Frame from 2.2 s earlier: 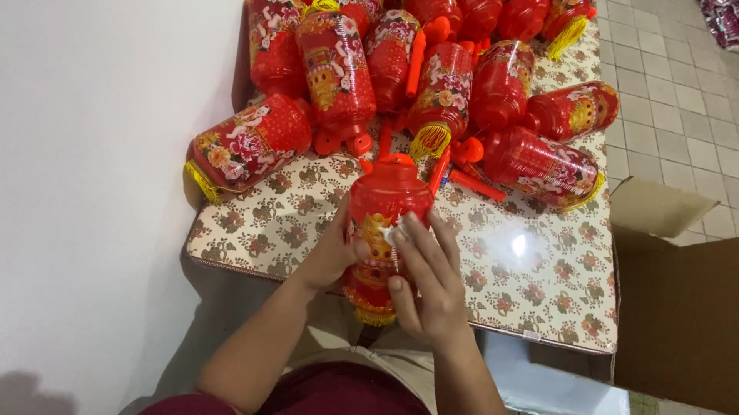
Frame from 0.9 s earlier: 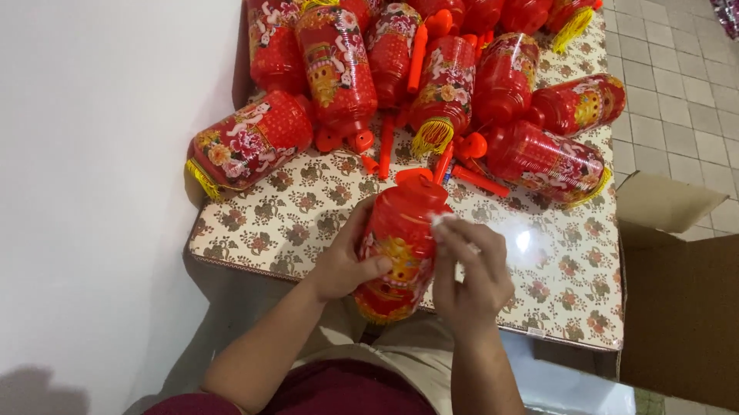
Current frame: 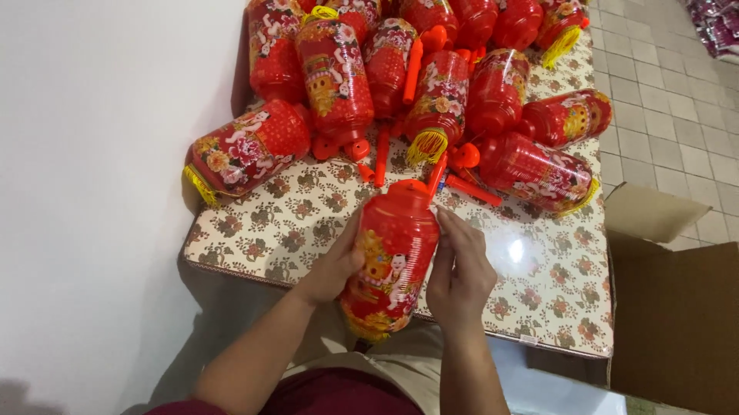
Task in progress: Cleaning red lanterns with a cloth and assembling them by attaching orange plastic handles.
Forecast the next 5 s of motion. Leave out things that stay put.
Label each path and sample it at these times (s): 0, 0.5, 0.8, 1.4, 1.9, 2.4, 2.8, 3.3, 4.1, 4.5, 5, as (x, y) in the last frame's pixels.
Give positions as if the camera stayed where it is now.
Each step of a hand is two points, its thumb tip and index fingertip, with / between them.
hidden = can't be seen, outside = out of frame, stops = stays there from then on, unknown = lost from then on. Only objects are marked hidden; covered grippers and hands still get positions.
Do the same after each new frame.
red lantern with yellow tassel: (390, 261) (389, 253) (388, 264) (382, 275) (382, 270) (380, 265) (378, 264) (375, 256) (376, 260) (368, 243) (371, 246)
small white cloth: (435, 211) (429, 229) (430, 225) (435, 232) (426, 227) (427, 214) (417, 223) (384, 245) (423, 208) (403, 247) (410, 240)
left hand: (366, 259)/(379, 200) (376, 253)/(381, 203) (369, 261)/(380, 215) (357, 253)/(381, 223) (369, 266)/(378, 216) (365, 261)/(372, 212) (362, 257)/(372, 211) (353, 239)/(357, 197) (351, 244)/(367, 205) (344, 224)/(365, 209) (349, 222)/(383, 220)
right hand: (450, 235)/(438, 214) (445, 240)/(434, 224) (444, 238)/(434, 224) (446, 244)/(435, 228) (442, 254)/(433, 229) (437, 243)/(430, 216) (420, 265)/(423, 226) (375, 307)/(387, 256) (407, 272)/(433, 212) (396, 310)/(407, 254) (412, 297)/(418, 241)

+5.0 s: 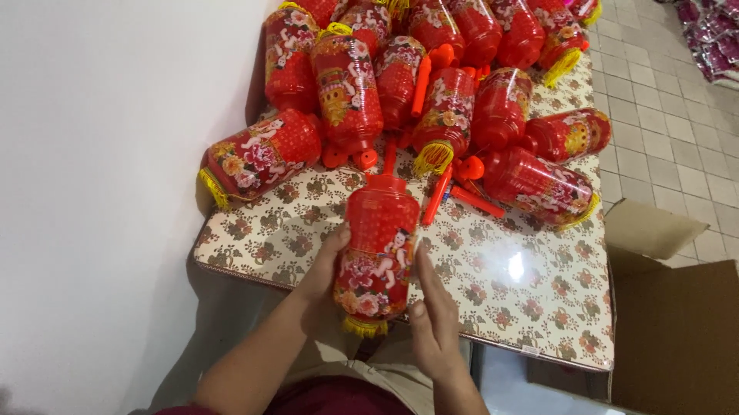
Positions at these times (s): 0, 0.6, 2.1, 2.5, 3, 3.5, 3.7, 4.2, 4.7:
red lantern with yellow tassel: (376, 252) (386, 250) (396, 257) (392, 268) (381, 259) stops
small white cloth: (416, 247) (427, 228) hidden (439, 235) (425, 230) (401, 247) (421, 235) (419, 228) (415, 228)
left hand: (356, 229)/(388, 228) (373, 242)/(361, 188) (393, 277)/(382, 198) (378, 268)/(387, 204) (361, 239)/(372, 194) (359, 242)/(368, 198) (357, 250)/(359, 201) (354, 230)/(380, 210) (365, 241)/(367, 202)
right hand: (417, 302)/(423, 248) (409, 290)/(431, 236) (476, 243)/(455, 228) (447, 257)/(440, 237) (422, 286)/(425, 247) (398, 307)/(408, 257) (416, 292)/(426, 239) (401, 291)/(422, 232) (402, 285)/(418, 234)

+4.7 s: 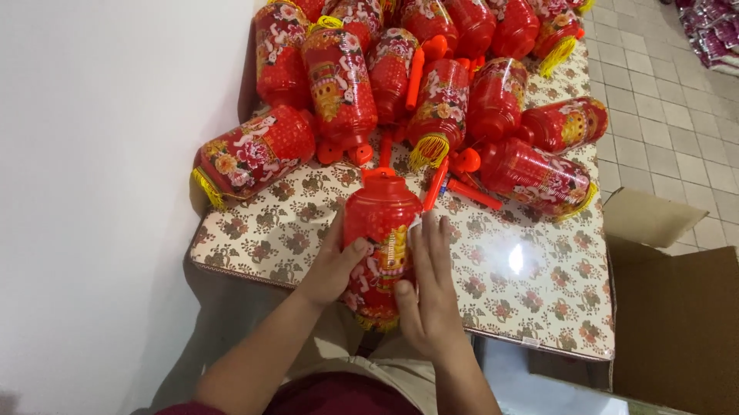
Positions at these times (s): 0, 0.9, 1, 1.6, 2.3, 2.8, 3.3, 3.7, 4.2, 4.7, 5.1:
red lantern with yellow tassel: (379, 251) (384, 259) (387, 258) (384, 259) (388, 253) (387, 263) (365, 242) (382, 251) (382, 249) (383, 238) (381, 245)
small white cloth: (415, 224) (419, 236) (429, 231) (409, 244) (421, 228) (434, 216) (405, 249) (423, 220) (426, 221) (406, 228) (420, 221)
left hand: (364, 238)/(366, 198) (372, 249)/(377, 210) (374, 251)/(375, 202) (380, 260)/(367, 202) (385, 277)/(380, 202) (367, 258)/(374, 207) (337, 228)/(357, 209) (361, 247)/(377, 218) (363, 233)/(375, 191) (382, 253)/(365, 194) (386, 262)/(370, 189)
right hand: (402, 281)/(417, 229) (419, 251)/(420, 240) (437, 244)/(436, 226) (409, 262)/(413, 257) (436, 245)/(431, 227) (440, 252)/(441, 214) (394, 316)/(409, 265) (406, 284)/(427, 226) (402, 286)/(432, 231) (383, 292)/(407, 242) (400, 282)/(431, 226)

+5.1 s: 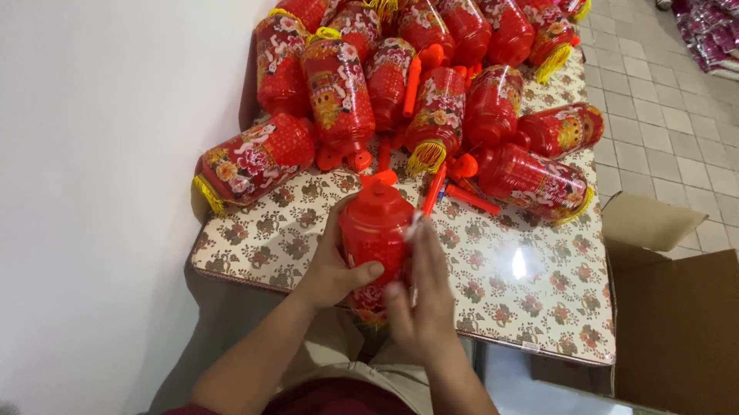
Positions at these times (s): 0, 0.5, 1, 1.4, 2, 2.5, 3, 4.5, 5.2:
red lantern with yellow tassel: (376, 250) (379, 252) (377, 273) (380, 271) (378, 261) (373, 255) (372, 260) (371, 265) (375, 269)
small white cloth: (413, 226) (397, 237) (407, 241) (419, 228) (393, 237) (393, 235) (392, 250) (404, 241) (421, 228)
left hand: (381, 266)/(366, 195) (386, 278)/(371, 203) (375, 277)/(368, 212) (378, 273)/(375, 214) (376, 265)/(368, 207) (361, 247)/(354, 203) (361, 248)/(355, 202) (363, 255)/(351, 204) (369, 257)/(365, 205)
right hand: (394, 286)/(425, 231) (378, 296)/(387, 251) (404, 287)/(410, 239) (416, 271)/(424, 228) (385, 296)/(388, 252) (381, 296)/(390, 249) (399, 276)/(394, 263) (407, 265)/(406, 247) (427, 250)/(427, 229)

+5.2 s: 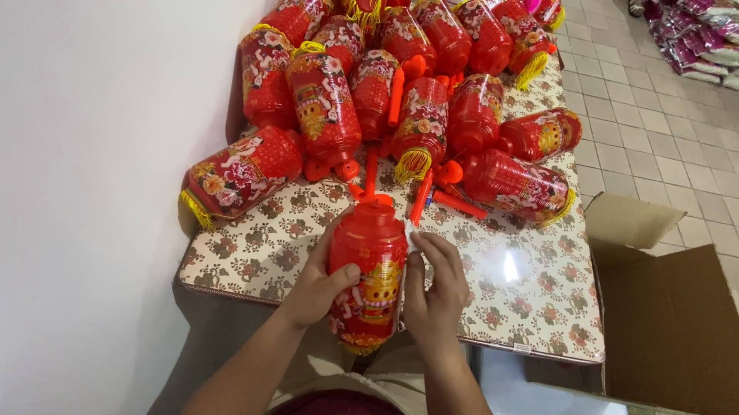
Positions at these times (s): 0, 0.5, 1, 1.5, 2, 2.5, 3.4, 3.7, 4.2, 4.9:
small white cloth: (410, 234) (407, 249) (393, 255) (389, 257) (402, 251) (402, 246) (403, 240) (410, 235) (412, 241) (413, 242)
left hand: (359, 264)/(354, 213) (355, 260)/(345, 218) (363, 267)/(352, 220) (365, 266)/(348, 216) (360, 264)/(351, 220) (360, 264)/(354, 227) (356, 263)/(335, 216) (351, 260)/(362, 227) (358, 254)/(366, 221) (368, 282)/(367, 223)
right hand: (417, 256)/(416, 235) (404, 265)/(410, 244) (387, 275)/(392, 258) (381, 273)/(387, 263) (396, 268)/(402, 261) (399, 263)/(405, 253) (404, 259)/(406, 238) (417, 255)/(412, 235) (409, 261)/(411, 242) (409, 264)/(410, 248)

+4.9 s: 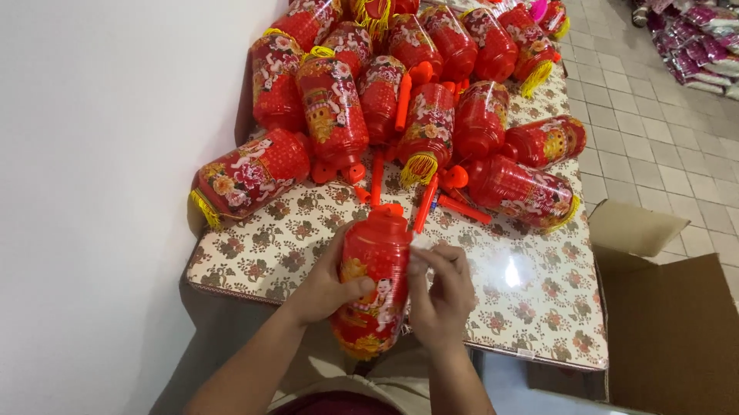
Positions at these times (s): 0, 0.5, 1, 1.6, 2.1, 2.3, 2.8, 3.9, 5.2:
red lantern with yellow tassel: (372, 285) (372, 285) (374, 276) (370, 279) (337, 240) (340, 237) (348, 238) (403, 244) (495, 275)
small white cloth: (419, 244) (416, 255) (409, 256) (417, 238) (393, 278) (406, 270) (451, 250) hidden hidden
orange plastic handle: hidden hidden hidden hidden hidden hidden hidden (326, 232) (343, 245)
left hand: (375, 283)/(374, 225) (368, 276)/(361, 226) (373, 275)/(363, 223) (354, 265)/(363, 223) (312, 229)/(320, 197) (305, 234)/(311, 200) (316, 221)/(314, 184) (377, 248)/(358, 220) (338, 252)/(343, 228)
right hand: (415, 266)/(416, 250) (413, 273)/(419, 252) (405, 273)/(410, 259) (421, 260)/(419, 239) (393, 294)/(396, 274) (403, 282)/(404, 266) (450, 265)/(452, 254) (427, 291)/(465, 237) (509, 323)/(538, 260)

